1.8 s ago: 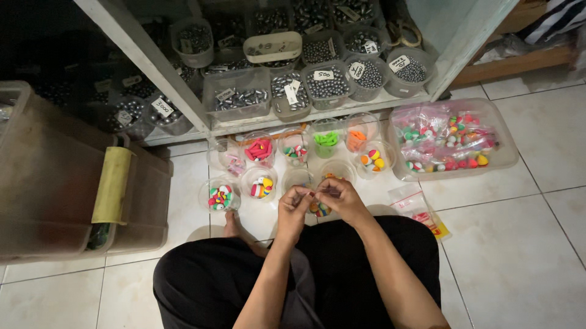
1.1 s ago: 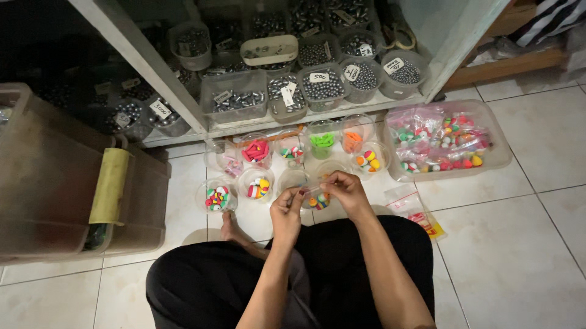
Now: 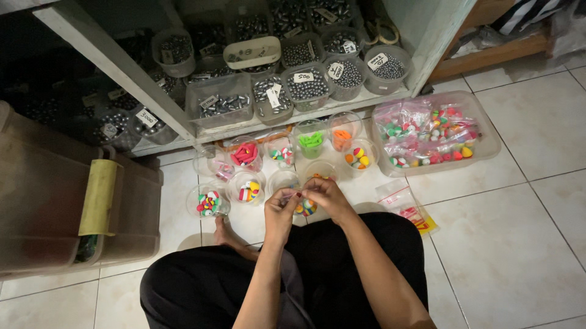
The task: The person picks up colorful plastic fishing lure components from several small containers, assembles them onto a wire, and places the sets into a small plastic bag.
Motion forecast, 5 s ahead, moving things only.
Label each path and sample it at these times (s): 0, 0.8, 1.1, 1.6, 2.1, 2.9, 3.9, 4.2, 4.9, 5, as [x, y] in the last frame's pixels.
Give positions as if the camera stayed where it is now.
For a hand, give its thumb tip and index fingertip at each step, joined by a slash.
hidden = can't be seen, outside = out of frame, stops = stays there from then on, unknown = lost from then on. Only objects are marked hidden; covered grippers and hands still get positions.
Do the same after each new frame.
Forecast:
small clear zip bag of striped floats: [306, 204] [302, 200] [300, 201] [341, 188] [432, 138] [416, 129] [426, 128] stops
ZIP IN packet of plastic bags: [407, 208] [407, 208] [407, 208] [407, 208] [407, 208] [407, 208] [402, 205] [400, 191] [423, 196] [424, 201]
small clear zip bag: hidden hidden hidden hidden hidden hidden hidden hidden [440, 175] [458, 171]
left hand: [301, 193]/[300, 192] [291, 192]/[293, 190] [284, 193]/[289, 187] [281, 198]/[274, 180] [263, 198]/[266, 190] [262, 194]/[266, 185] [295, 199]/[301, 189] [390, 197]/[382, 164] [410, 186]/[404, 184] [411, 187]/[407, 181]
right hand: [303, 194]/[304, 192] [305, 186]/[307, 185] [305, 183]/[303, 184] [340, 165]/[338, 165] [440, 128]/[435, 127] [418, 120]/[420, 121] [409, 189]/[412, 182] [417, 175]/[421, 171] [450, 163]/[453, 162] [470, 162]/[476, 162]

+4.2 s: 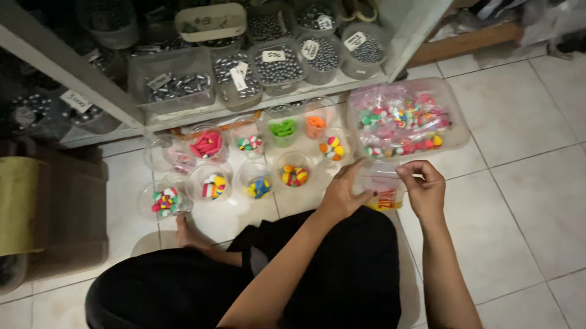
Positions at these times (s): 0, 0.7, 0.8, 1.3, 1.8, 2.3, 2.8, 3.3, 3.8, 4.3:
ZIP IN packet of plastic bags: [383, 186] [406, 193] [404, 195] [392, 180] [380, 192] stops
small clear zip bag: hidden [427, 172] [446, 168] [465, 193] [384, 179] [249, 177] [230, 209] [242, 209] [235, 201] [248, 203]
left hand: [373, 193]/[365, 157] [393, 181]/[386, 179] [393, 181]/[389, 174] [388, 167]/[389, 159] [358, 167]/[358, 171] [233, 196]/[233, 195] [238, 215]/[234, 218] [239, 211]/[239, 210] [223, 207]/[219, 211] [252, 217]/[240, 199]
right hand: [400, 169]/[405, 165] [439, 160]/[441, 159] [458, 159]/[465, 160] [492, 203]/[490, 206] [408, 172]/[413, 168] [269, 174]/[272, 158] [238, 209]/[237, 205] [243, 207]/[242, 202] [251, 197]/[249, 196] [257, 204]/[252, 202]

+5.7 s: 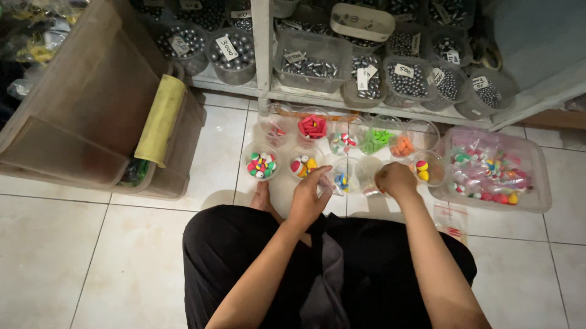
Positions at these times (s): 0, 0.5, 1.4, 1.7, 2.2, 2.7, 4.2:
small clear zip bag: [333, 184] [330, 183] [334, 194] [340, 196] [343, 193] [348, 188] [341, 212]
orange and yellow striped float: hidden [376, 176] [329, 192] [333, 195] [336, 194] [338, 190] hidden
left hand: [329, 189]/[331, 167] [330, 188]/[331, 166] [336, 199]/[335, 171] [341, 203]/[340, 168] [344, 201]/[345, 184] [344, 198]/[343, 182] [346, 211]/[351, 193]
right hand: [379, 182]/[379, 180] [380, 180]/[381, 174] [329, 194]/[331, 186] [339, 193]/[335, 186] [407, 177]/[405, 168] [426, 165]/[435, 168] [347, 200]/[346, 199]

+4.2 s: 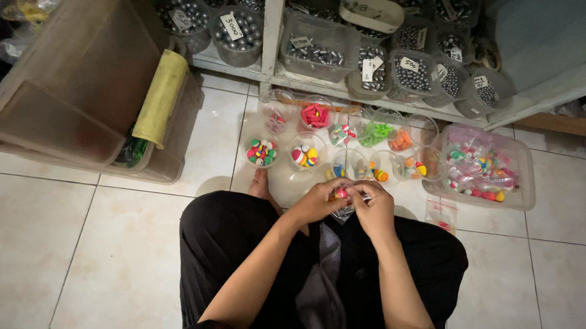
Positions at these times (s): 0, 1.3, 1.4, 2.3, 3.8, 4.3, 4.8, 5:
small clear zip bag: [343, 203] [337, 175] [336, 175] [336, 193] [331, 194] [331, 198] [329, 198] [327, 193]
orange and yellow striped float: hidden [327, 187] [327, 187] [326, 199] [321, 202] [321, 207] [318, 204] [317, 200]
red and yellow float: [341, 193] [329, 171] [329, 171] [331, 184] [326, 193] [325, 198] [324, 193] [321, 189]
yellow float with blue stripe: hidden hidden hidden [353, 182] [349, 181] [346, 184] [338, 190] [334, 183]
left hand: [348, 201]/[354, 184] [341, 175]/[340, 159] [342, 174]/[342, 158] [344, 188]/[347, 179] [342, 184]/[341, 179] [343, 188]/[343, 182] [339, 182]/[337, 178] [337, 175]/[332, 174]
right hand: [349, 191]/[348, 190] [379, 161]/[381, 164] [378, 165]/[377, 167] [363, 186]/[361, 177] [355, 182]/[354, 175] [353, 187]/[350, 180] [344, 190]/[344, 184] [339, 188]/[339, 177]

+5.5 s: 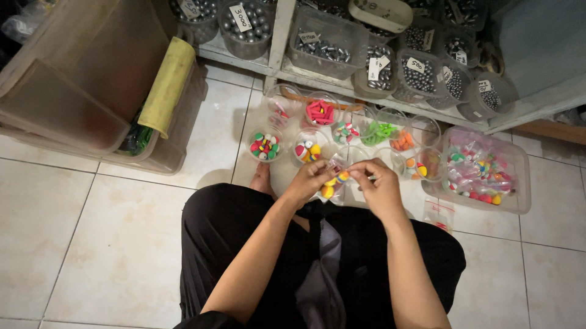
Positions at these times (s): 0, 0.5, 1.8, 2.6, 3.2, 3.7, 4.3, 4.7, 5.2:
small clear zip bag: [334, 183] [335, 185] [342, 190] [349, 203] [353, 193] [354, 194] [364, 195] [513, 174] [481, 179]
yellow float with blue stripe: [343, 176] [343, 181] [347, 192] hidden hidden hidden hidden hidden hidden
left hand: [337, 170]/[336, 170] [340, 172]/[339, 178] [341, 180]/[344, 176] [348, 196]/[352, 192] [348, 180]/[353, 179] [351, 180]/[355, 179] [349, 185]/[354, 176] [355, 184]/[359, 181] [360, 181]/[365, 181]
right hand: [351, 171]/[349, 168] [349, 176]/[351, 170] [355, 187]/[356, 182] [356, 196]/[358, 192] [367, 186]/[367, 185] [367, 186]/[368, 185] [379, 186]/[377, 185] [539, 173]/[538, 172] [500, 171]/[500, 170]

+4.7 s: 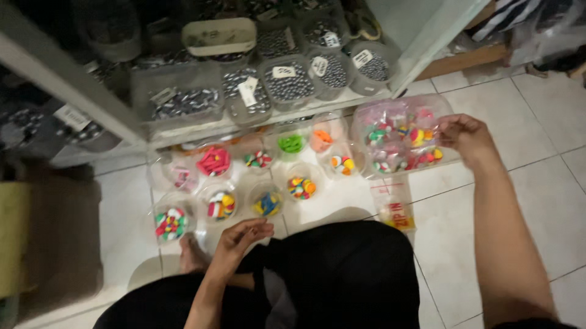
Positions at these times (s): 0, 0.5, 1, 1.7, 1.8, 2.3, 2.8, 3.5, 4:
ZIP IN packet of plastic bags: [394, 206] [394, 206] [394, 206] [394, 206] [394, 206] [388, 202] [370, 196] [350, 207] [363, 203]
small clear zip bag: [421, 135] [409, 142] [408, 137] stops
left hand: [257, 231]/[265, 222] [268, 220]/[277, 214] [269, 221]/[278, 215] [266, 225]/[274, 219] [266, 227]/[275, 221] [262, 242]/[273, 236] [303, 226]/[307, 221] [338, 201]/[334, 198] [353, 193]/[350, 188]
right hand: [442, 125]/[440, 124] [421, 127]/[421, 126] [417, 140]/[421, 135] [416, 149]/[418, 144] [426, 160]/[426, 160] [390, 203]/[407, 195] [382, 190]/[384, 187] [364, 198]/[355, 198] [363, 210]/[359, 200]

